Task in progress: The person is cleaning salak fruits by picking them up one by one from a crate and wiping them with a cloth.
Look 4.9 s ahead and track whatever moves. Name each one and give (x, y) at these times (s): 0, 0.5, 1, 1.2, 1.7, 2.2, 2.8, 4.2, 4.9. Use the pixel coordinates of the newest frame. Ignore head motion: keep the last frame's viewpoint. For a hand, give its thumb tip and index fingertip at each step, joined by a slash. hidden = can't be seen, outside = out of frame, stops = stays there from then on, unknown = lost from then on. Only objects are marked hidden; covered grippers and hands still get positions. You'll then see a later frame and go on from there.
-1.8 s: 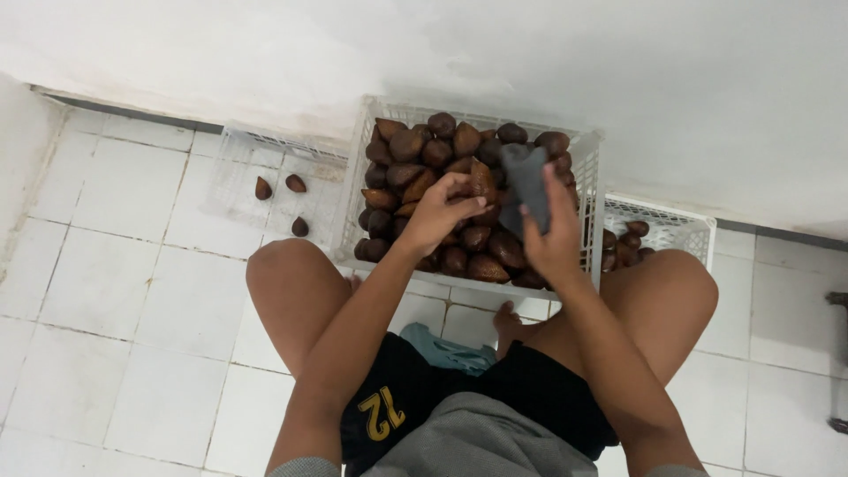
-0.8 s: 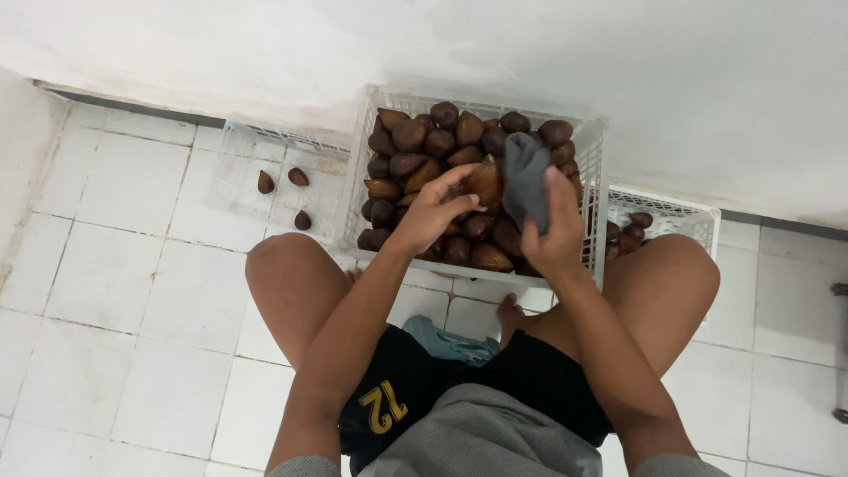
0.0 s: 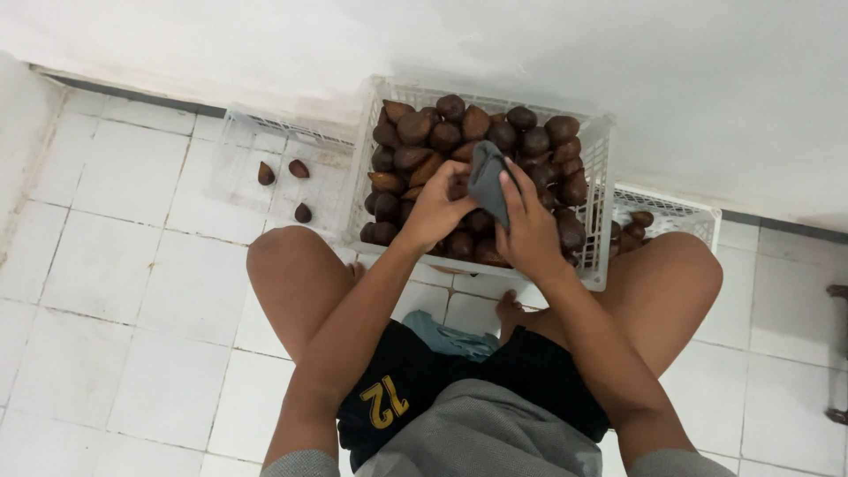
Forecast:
grey cloth: (488, 180) (508, 170) (504, 187) (499, 176) (512, 181) (503, 202) (511, 171) (518, 166) (535, 163)
reddish-brown salak fruit: (464, 187) (466, 177) (480, 175) (464, 174) (481, 186) (487, 192) (493, 188) (484, 192) (491, 188)
left hand: (483, 194)/(481, 173) (475, 180)/(462, 163) (482, 179)/(482, 152) (476, 176)/(471, 159) (494, 198)/(478, 164) (493, 204)/(487, 174) (495, 199)/(493, 178) (488, 201)/(480, 171) (493, 209)/(487, 172)
right hand: (506, 209)/(500, 167) (518, 210)/(526, 169) (501, 210)/(516, 167) (512, 208)/(519, 167) (519, 203)/(524, 161) (503, 222)/(500, 176) (520, 201)/(524, 147) (520, 191)/(502, 163) (546, 181)/(523, 150)

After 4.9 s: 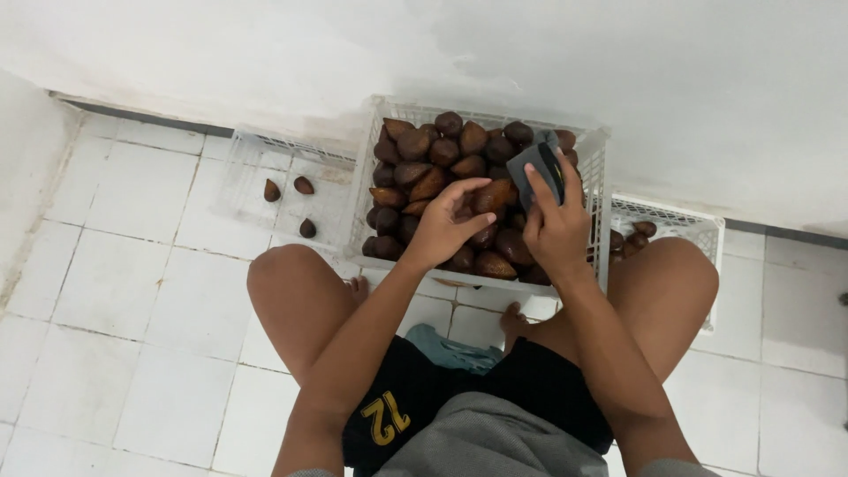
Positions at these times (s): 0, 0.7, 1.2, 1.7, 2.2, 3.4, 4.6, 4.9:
grey cloth: (534, 172) (523, 173) (528, 171) (515, 176) (513, 174) (507, 178) (512, 178) (532, 178)
reddish-brown salak fruit: (492, 197) (476, 199) (480, 197) (477, 197) (477, 193) (474, 199) (476, 196) (483, 197)
left hand: (494, 218)/(488, 181) (485, 209)/(485, 177) (490, 209)/(477, 182) (494, 209)/(476, 183) (499, 207)/(469, 182) (489, 204)/(483, 181) (486, 205)/(488, 178) (482, 208)/(479, 179)
right hand: (546, 190)/(522, 160) (537, 196)/(507, 168) (537, 190)/(518, 162) (519, 207)/(496, 193) (520, 204)/(501, 181) (518, 210)/(487, 196) (524, 205)/(500, 189) (547, 200)/(534, 177)

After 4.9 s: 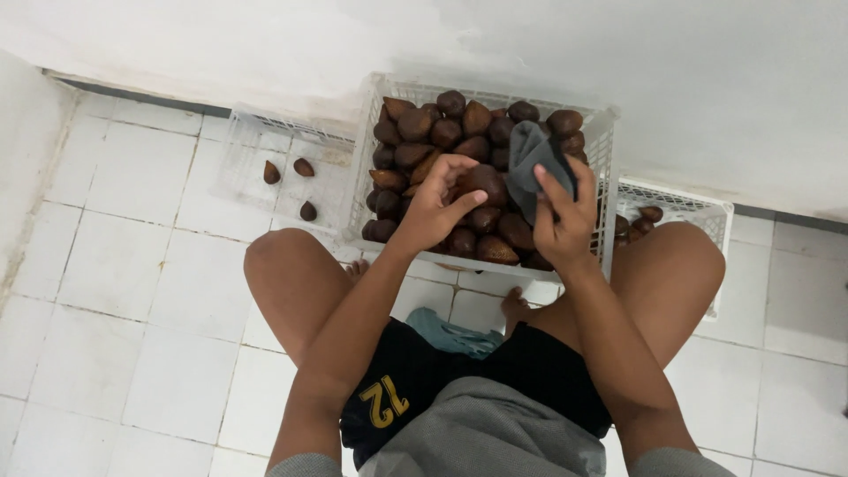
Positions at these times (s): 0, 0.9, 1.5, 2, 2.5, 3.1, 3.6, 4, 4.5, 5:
grey cloth: (533, 164) (510, 171) (523, 178) (520, 168) (523, 172) (530, 168) (530, 164) (512, 168) (544, 165) (508, 163)
reddish-brown salak fruit: (482, 184) (492, 215) (480, 187) (489, 183) (485, 183) (482, 179) (486, 184) (468, 184) (464, 161) (474, 163)
left hand: (481, 195)/(477, 166) (507, 236)/(508, 199) (488, 194)/(486, 160) (487, 194)/(477, 169) (488, 190)/(469, 180) (484, 188)/(465, 172) (478, 195)/(480, 167) (475, 198)/(464, 177) (461, 175)/(458, 139) (474, 186)/(463, 161)
right hand: (548, 187)/(534, 163) (526, 193)/(489, 178) (538, 185)/(535, 153) (529, 183)/(513, 153) (526, 188)/(515, 160) (539, 183)/(533, 155) (540, 179)/(527, 152) (522, 198)/(504, 181) (546, 194)/(551, 172) (509, 199)/(490, 179)

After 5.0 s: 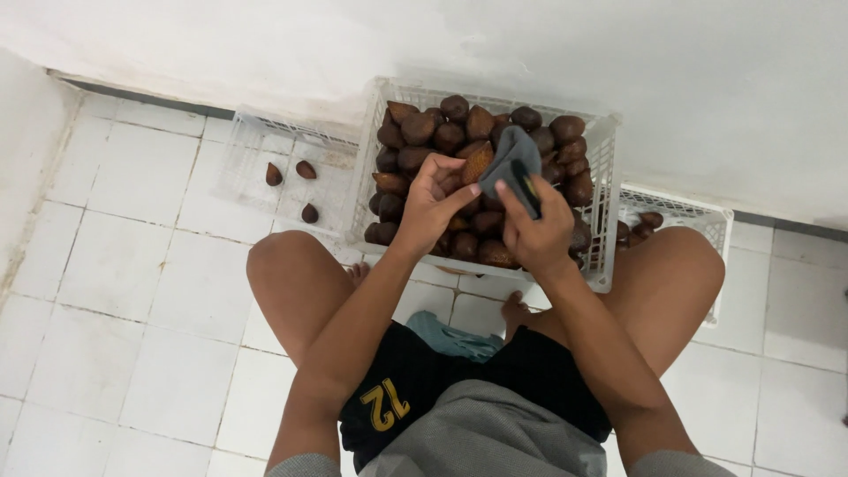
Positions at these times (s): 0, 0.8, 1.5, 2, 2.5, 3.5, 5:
grey cloth: (511, 164) (530, 166) (534, 160) (524, 163) stops
reddish-brown salak fruit: (477, 164) (476, 184) (481, 192) (466, 193) (468, 191) (478, 186) (468, 180)
left hand: (477, 187)/(466, 162) (467, 180)/(481, 158) (477, 181)/(492, 170) (469, 176)/(485, 175) (468, 175)/(484, 161) (472, 179)/(482, 160) (467, 193)/(475, 155)
right hand: (512, 200)/(494, 180) (531, 192)/(530, 166) (541, 186)/(528, 160) (535, 191)/(514, 168) (533, 193)/(510, 172) (532, 187)/(511, 161) (529, 189)/(510, 165)

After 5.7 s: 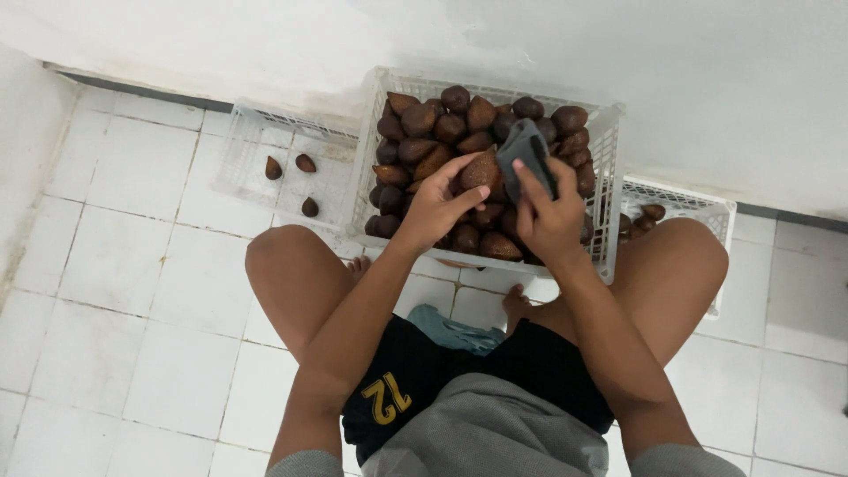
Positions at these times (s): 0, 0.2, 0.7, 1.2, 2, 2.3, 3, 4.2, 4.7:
grey cloth: (525, 156) (540, 157) (526, 162) (500, 167) (510, 167) (502, 189) (319, 143) hidden (328, 85)
reddish-brown salak fruit: (480, 174) (479, 167) (458, 165) (466, 177) (475, 164) (485, 176) (312, 120) hidden hidden
left hand: (487, 192)/(484, 155) (482, 179)/(481, 153) (458, 160)/(454, 148) (461, 158)/(456, 161) (477, 185)/(474, 152) (496, 189)/(475, 163) (207, 154)/(183, 109) (166, 120)/(162, 99) (187, 108)/(217, 132)
right hand: (530, 184)/(512, 162) (545, 178)/(535, 151) (530, 183)/(521, 158) (508, 200)/(483, 187) (510, 201)/(502, 179) (486, 200)/(508, 155) (335, 123)/(334, 99) (299, 145)/(294, 145) (338, 91)/(337, 41)

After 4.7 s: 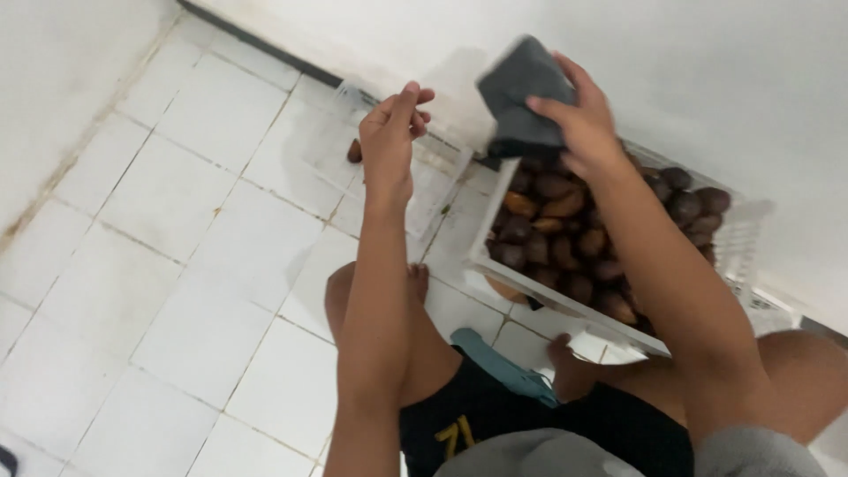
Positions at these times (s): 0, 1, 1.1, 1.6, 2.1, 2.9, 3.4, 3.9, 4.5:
grey cloth: (525, 98) (763, 249) (768, 248) (794, 244) (785, 260) (695, 248) (710, 252) (737, 251) (689, 244)
round brown salak fruit: (570, 152) (563, 157) (561, 158) (623, 190) (646, 218) (662, 241) (643, 240) (652, 223) (649, 240)
left hand: (408, 89)/(424, 120) (589, 190)/(580, 149) (582, 186)/(575, 148) (660, 216)/(649, 177) (675, 217)/(681, 203) (686, 242)/(692, 222) (685, 255)/(690, 240) (690, 223)/(679, 212) (687, 250)/(674, 232)
right hand: (536, 107)/(551, 57) (789, 258)/(806, 242) (795, 257)/(811, 241) (802, 247)/(835, 232) (781, 266)/(812, 273) (758, 253)/(724, 232) (709, 264)/(723, 231) (767, 260)/(768, 238) (714, 232)/(689, 226)

